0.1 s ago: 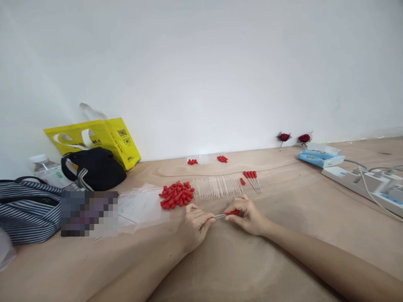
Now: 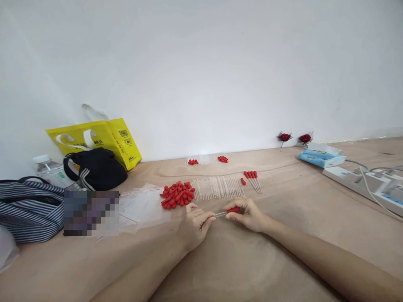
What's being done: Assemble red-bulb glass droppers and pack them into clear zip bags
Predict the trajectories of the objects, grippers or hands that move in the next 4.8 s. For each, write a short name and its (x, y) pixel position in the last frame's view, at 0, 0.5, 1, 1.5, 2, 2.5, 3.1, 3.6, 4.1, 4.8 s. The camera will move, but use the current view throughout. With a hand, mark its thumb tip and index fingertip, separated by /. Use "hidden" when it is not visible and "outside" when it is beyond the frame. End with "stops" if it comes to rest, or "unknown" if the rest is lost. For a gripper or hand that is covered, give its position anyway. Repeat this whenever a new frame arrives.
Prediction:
red rubber bulb: (233, 211) (233, 179) (245, 172) (243, 175) stops
clear glass dropper tube: (219, 215) (230, 200) (252, 189) (252, 188) stops
red rubber bulb: (243, 181) (243, 181) (243, 181) (244, 180) (245, 179) (233, 205) (231, 211) (230, 210) (226, 210) (227, 215)
left hand: (213, 216)/(216, 219) (217, 218)/(217, 209) (216, 218)/(217, 212) (216, 220)/(216, 218) (198, 184)/(195, 185) (203, 185)/(198, 184) (203, 215)/(202, 220) (211, 212)/(210, 215) (212, 212)/(213, 215) (214, 216)/(217, 219)
right hand: (226, 217)/(224, 210) (230, 188)/(227, 185) (242, 177)/(245, 180) (243, 179)/(245, 180) (243, 179)/(246, 183) (234, 207)/(237, 209) (230, 213)/(231, 209) (230, 211)/(229, 211) (226, 214)/(222, 212) (225, 218)/(223, 220)

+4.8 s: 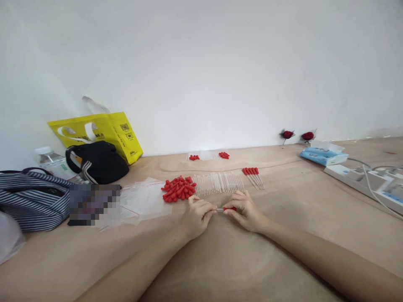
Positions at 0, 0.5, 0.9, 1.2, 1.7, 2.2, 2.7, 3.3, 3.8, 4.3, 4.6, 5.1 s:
red rubber bulb: (228, 209) (226, 207) (229, 207) (229, 207) (228, 206) (227, 191) (251, 167) (242, 172) stops
clear glass dropper tube: (217, 211) (215, 208) (218, 209) (217, 208) (216, 208) (218, 201) (258, 181) hidden hidden hidden (249, 182) (249, 182)
clear glass dropper tube: hidden hidden hidden hidden hidden hidden hidden hidden hidden (241, 176) (232, 187) (222, 201)
left hand: (214, 210)/(218, 213) (214, 208)/(217, 212) (215, 210)/(217, 210) (213, 208)/(215, 212) (212, 207)/(214, 211) (216, 206)/(218, 213) (215, 209)/(218, 207) (214, 211)/(218, 211) (189, 190)/(192, 188) unknown
right hand: (225, 212)/(223, 214) (220, 210)/(219, 211) (223, 213)/(221, 209) (225, 210)/(225, 211) (224, 210)/(223, 211) (223, 196)/(223, 196) (250, 169)/(254, 167) (241, 180)/(243, 184) (242, 181)/(242, 181) (242, 176)/(244, 181) (235, 191)/(233, 190) (228, 205)/(225, 207)

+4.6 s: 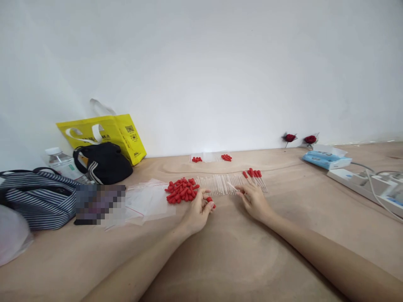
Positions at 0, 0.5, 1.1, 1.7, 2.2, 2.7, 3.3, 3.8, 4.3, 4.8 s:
red rubber bulb: (210, 201) (213, 207) (210, 206) (214, 214) (215, 214) (215, 211) (218, 197) (249, 173) (247, 173) hidden
clear glass dropper tube: (236, 190) (225, 203) (223, 207) (226, 213) (224, 214) (224, 211) (230, 201) (253, 179) hidden hidden
left hand: (212, 203)/(211, 195) (216, 212)/(213, 208) (215, 208)/(217, 207) (217, 215)/(219, 219) (219, 216)/(220, 222) (217, 214)/(222, 214) (216, 216)/(214, 193) (213, 214)/(216, 206) (212, 213)/(215, 209) (199, 186)/(199, 189)
right hand: (239, 193)/(236, 192) (232, 207)/(228, 208) (229, 212)/(225, 213) (233, 213)/(230, 217) (230, 215)/(228, 220) (229, 210)/(227, 215) (238, 202)/(235, 203) (253, 180)/(253, 183) (246, 182)/(247, 187) (248, 183)/(247, 182)

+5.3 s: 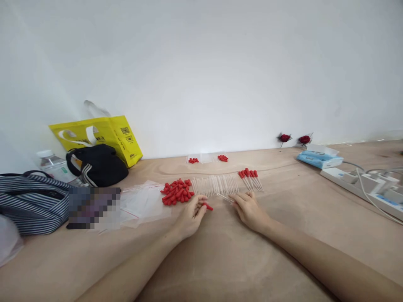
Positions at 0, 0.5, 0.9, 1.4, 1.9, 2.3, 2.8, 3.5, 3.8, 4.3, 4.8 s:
red rubber bulb: (208, 206) (206, 212) (207, 207) (205, 209) (208, 215) (207, 216) (207, 216) (238, 170) (243, 173) (242, 174) hidden
clear glass dropper tube: (227, 199) (220, 209) (220, 206) (218, 210) (220, 214) (219, 215) (218, 215) (246, 179) (248, 180) hidden hidden
left hand: (206, 203)/(208, 200) (210, 213)/(213, 214) (208, 209)/(210, 210) (209, 210)/(211, 212) (211, 215)/(213, 219) (212, 216)/(213, 220) (212, 216)/(213, 221) (203, 215)/(206, 207) (203, 215)/(206, 211) (204, 215)/(207, 212) (180, 194)/(179, 192)
right hand: (235, 203)/(231, 203) (230, 211)/(227, 213) (230, 210)/(225, 212) (228, 215)/(222, 216) (234, 212)/(225, 216) (231, 214)/(225, 219) (226, 215)/(222, 220) (248, 180)/(247, 181) (249, 177)/(249, 181) (242, 181)/(244, 185) (236, 183)/(240, 188)

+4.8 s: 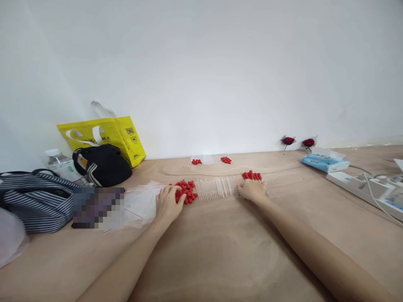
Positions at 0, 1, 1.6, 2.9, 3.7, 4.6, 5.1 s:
red rubber bulb: hidden (214, 215) (213, 207) (211, 212) (212, 215) (221, 200) (253, 174)
clear glass dropper tube: hidden (232, 206) (226, 210) (223, 213) (223, 216) (232, 202) (259, 181)
left hand: (184, 194)/(183, 193) (214, 217)/(220, 212) (215, 212)/(219, 209) (216, 212)/(217, 215) (218, 216)/(218, 220) (216, 215)/(216, 202) (212, 215)/(214, 206)
right hand: (240, 185)/(244, 190) (239, 210)/(232, 208) (234, 215)/(228, 214) (232, 215)/(224, 214) (232, 216)/(227, 219) (237, 201)/(234, 202) (258, 180)/(257, 179)

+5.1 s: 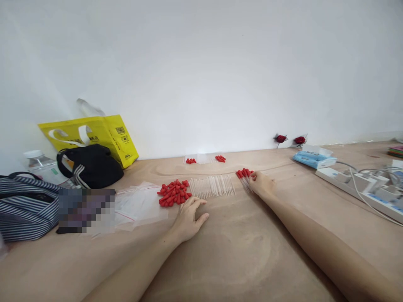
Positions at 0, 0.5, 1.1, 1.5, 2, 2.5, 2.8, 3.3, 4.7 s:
red rubber bulb: hidden hidden hidden hidden hidden (176, 192) (181, 198) (201, 211) (204, 212)
clear glass dropper tube: hidden hidden hidden hidden (233, 182) (219, 204) (219, 207) (220, 206) (217, 210)
left hand: (206, 214)/(208, 206) (206, 215)/(208, 208) (187, 196)/(188, 193) (187, 198)/(187, 194) (181, 196)/(185, 198) (178, 194)/(180, 192) (185, 200)/(187, 198) (207, 213)/(207, 212) (209, 213)/(211, 214)
right hand: (251, 178)/(250, 178) (240, 182)/(242, 185) (236, 186)/(239, 190) (237, 187)/(238, 188) (236, 187)/(238, 187) (230, 206)/(225, 205) (230, 208)/(225, 209) (227, 210)/(225, 208) (225, 211)/(225, 215)

